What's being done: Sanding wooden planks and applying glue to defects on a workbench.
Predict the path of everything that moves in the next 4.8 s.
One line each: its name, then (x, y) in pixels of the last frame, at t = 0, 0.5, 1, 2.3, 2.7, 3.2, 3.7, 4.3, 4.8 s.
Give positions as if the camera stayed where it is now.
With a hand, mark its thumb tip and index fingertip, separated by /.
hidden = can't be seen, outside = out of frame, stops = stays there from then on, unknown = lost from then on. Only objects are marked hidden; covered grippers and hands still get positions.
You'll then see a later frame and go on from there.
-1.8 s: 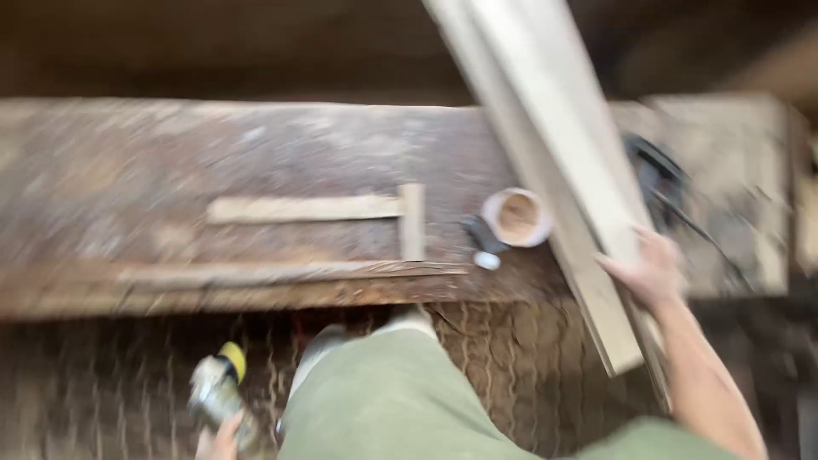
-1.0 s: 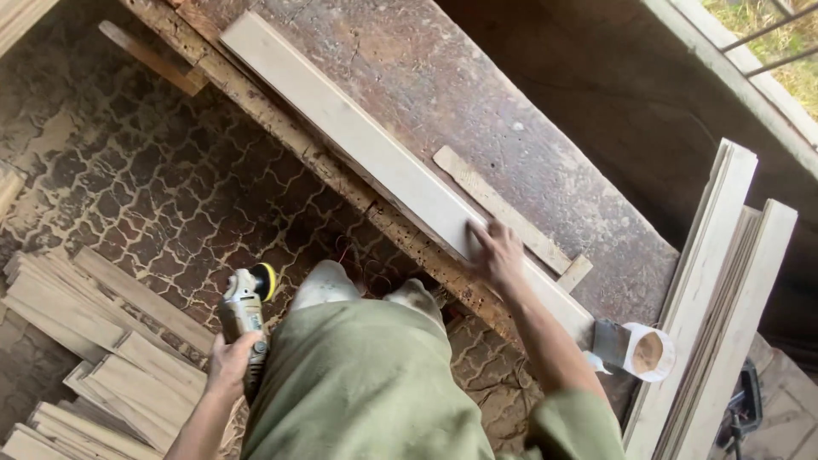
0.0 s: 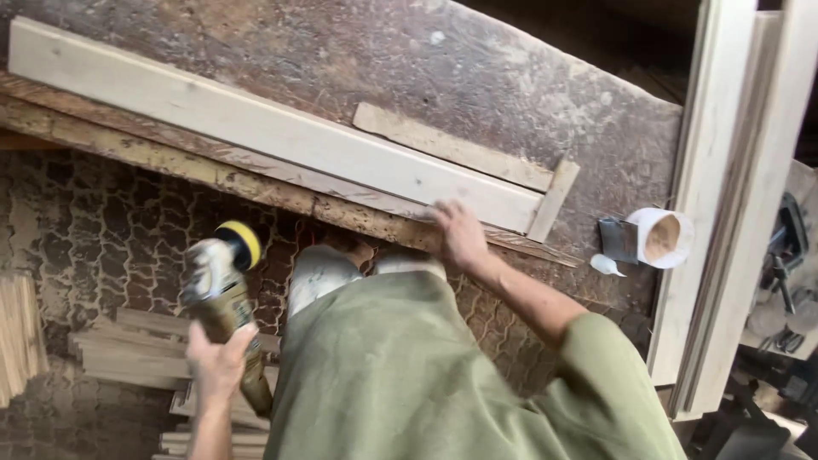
angle grinder sander with yellow disc: (227, 307) (263, 191) outside (368, 192) (25, 107) (209, 168) (460, 224) (315, 188) outside
pale wooden plank: (275, 132) (310, 144) stops
left hand: (249, 326)/(228, 315) (251, 227)/(249, 219) outside (350, 230)/(353, 220) (0, 119)/(47, 132) (191, 189)/(204, 193) (452, 244)/(444, 239) (306, 207)/(301, 209) outside/(23, 147)
right hand: (417, 236)/(417, 212) (237, 213)/(253, 199) outside (355, 198)/(347, 205) (9, 123)/(9, 111) (184, 176)/(201, 170) (441, 226)/(440, 214) (298, 188)/(295, 194) outside/(11, 133)

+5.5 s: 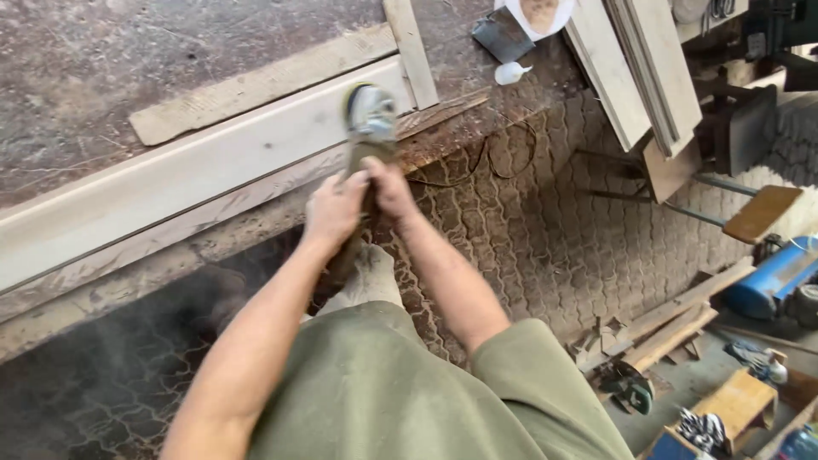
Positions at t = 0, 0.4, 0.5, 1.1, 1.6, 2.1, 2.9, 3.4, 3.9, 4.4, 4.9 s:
angle grinder sander with yellow disc: (367, 153) (261, 215) (192, 242) outside (310, 194) (280, 210) (32, 337) outside (349, 197) (329, 202) outside
pale wooden plank: (173, 176) (173, 176) (173, 176) (173, 176) (173, 176) (173, 176) (173, 176) (173, 176) (173, 176) (173, 176) (148, 189)
left hand: (359, 174)/(357, 183) (262, 237)/(266, 244) (178, 276)/(198, 276) outside (312, 224)/(304, 222) (275, 244)/(278, 242) (49, 375)/(73, 373) outside (350, 223)/(342, 225) (353, 254)/(322, 227) outside
right hand: (374, 175)/(360, 164) (262, 224)/(259, 228) (189, 260)/(186, 251) outside (299, 212)/(303, 215) (280, 213)/(279, 242) (0, 378)/(12, 379) outside (338, 208)/(338, 217) (347, 271)/(336, 241) (149, 224)/(149, 177)

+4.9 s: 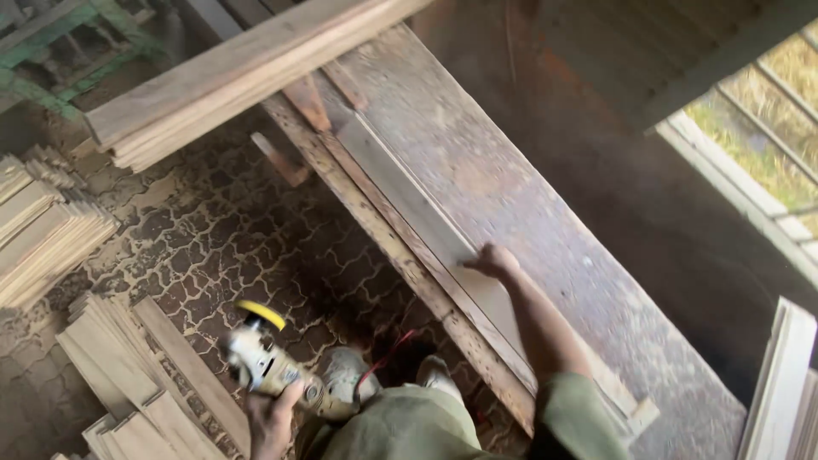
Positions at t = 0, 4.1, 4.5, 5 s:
angle grinder sander with yellow disc: (279, 371) (365, 363) (371, 366) (291, 337)
pale wooden plank with dark streaks: hidden outside (607, 377) (433, 242)
left hand: (297, 386)/(288, 364) (368, 379)/(366, 348) (374, 373)/(377, 354) (302, 344)/(301, 320)
right hand: (459, 267)/(485, 262) outside outside (523, 360)/(534, 325)

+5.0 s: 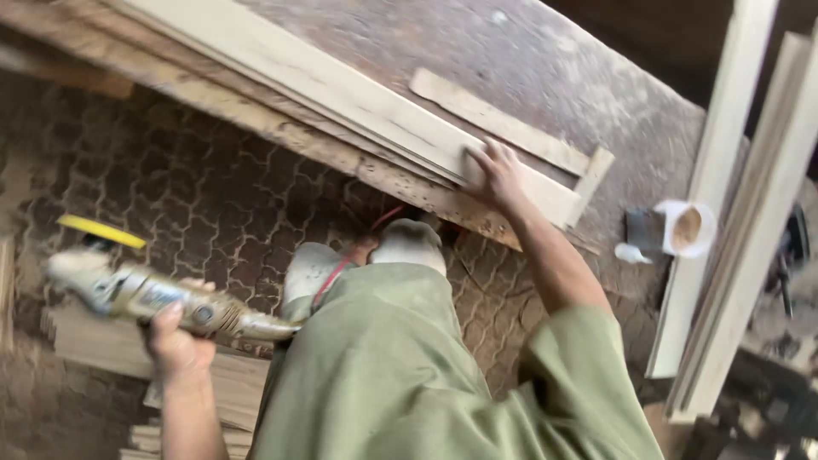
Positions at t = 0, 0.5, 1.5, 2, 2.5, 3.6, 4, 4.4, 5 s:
angle grinder sander with yellow disc: (166, 300) (222, 266) (249, 105) (111, 18) (438, 174) (559, 240) (451, 178) (182, 54) (316, 133)
pale wooden plank with dark streaks: (339, 100) (330, 93) (376, 131) stops
left hand: (181, 303)/(173, 276) (236, 272)/(218, 249) (235, 125)/(245, 135) (93, 26)/(121, 44) (431, 188)/(414, 189) (554, 253)/(525, 250) (442, 189)/(422, 199) (172, 73)/(191, 94) (297, 146)/(304, 159)
right hand: (469, 191)/(468, 150) (486, 185)/(490, 153) (223, 108)/(232, 104) (90, 27)/(113, 28) (429, 172)/(431, 169) (560, 235)/(551, 226) (437, 181)/(432, 174) (161, 59)/(177, 43) (308, 134)/(313, 131)

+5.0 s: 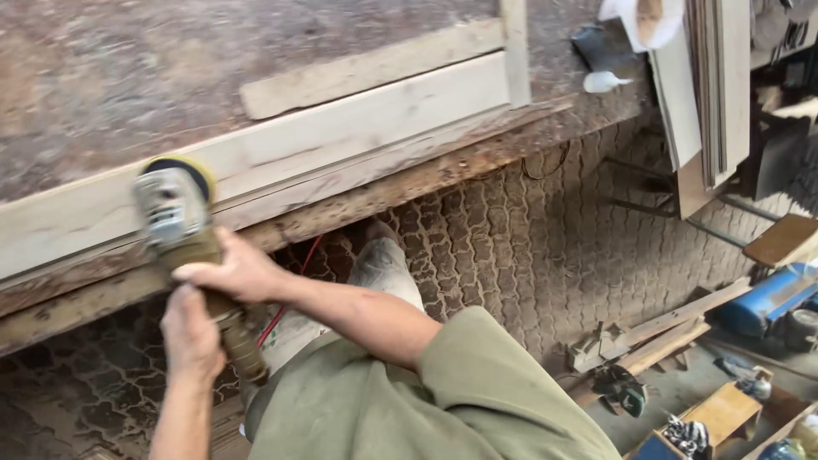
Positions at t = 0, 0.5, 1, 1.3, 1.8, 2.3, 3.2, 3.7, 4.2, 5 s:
angle grinder sander with yellow disc: (192, 256) (570, 135) (92, 319) outside (149, 298) (538, 179) (272, 330) (216, 212) (317, 239) (253, 241)
small white glue bottle: (602, 82) (602, 82) (602, 82) (602, 82) (602, 82) (602, 82) (602, 82) (602, 82) (602, 82) (431, 156)
left hand: (189, 288)/(210, 278) (517, 166)/(486, 178) (194, 297)/(211, 293) outside/(4, 374) (157, 330)/(182, 304) (484, 220)/(448, 209) (238, 276)/(187, 242) (208, 181)/(149, 184) (302, 191)/(294, 192) (463, 135)/(454, 143)
right hand: (182, 279)/(188, 254) (524, 137)/(510, 146) (181, 285)/(175, 265) outside (152, 324)/(158, 295) (481, 187)/(473, 178) (333, 322)/(320, 281) (483, 275)/(485, 261) (614, 110)/(641, 86) (647, 28)/(647, 24)

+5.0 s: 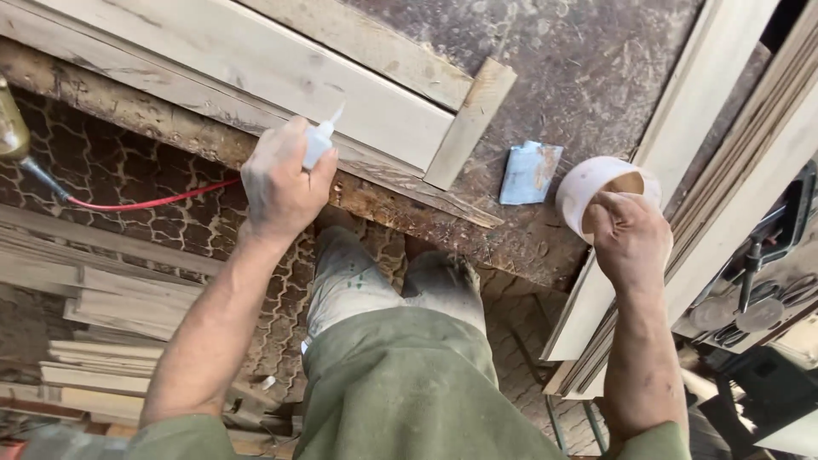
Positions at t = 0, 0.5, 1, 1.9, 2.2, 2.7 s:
small white glue bottle: (317, 143) (328, 135) (307, 142) (278, 202) (250, 187) (183, 99)
flat metal scraper: (529, 174) (529, 174) (529, 174) (529, 174) (539, 168) (550, 172)
left hand: (333, 145)/(316, 144) (327, 132)/(315, 149) (295, 134)/(292, 154) (244, 200)/(234, 183) (205, 187)/(198, 168) (144, 77)/(137, 95)
right hand: (595, 207)/(598, 203) (598, 204)/(596, 207) (494, 177)/(496, 176) (324, 139)/(336, 86) (468, 183)/(509, 158) (510, 188)/(535, 154)

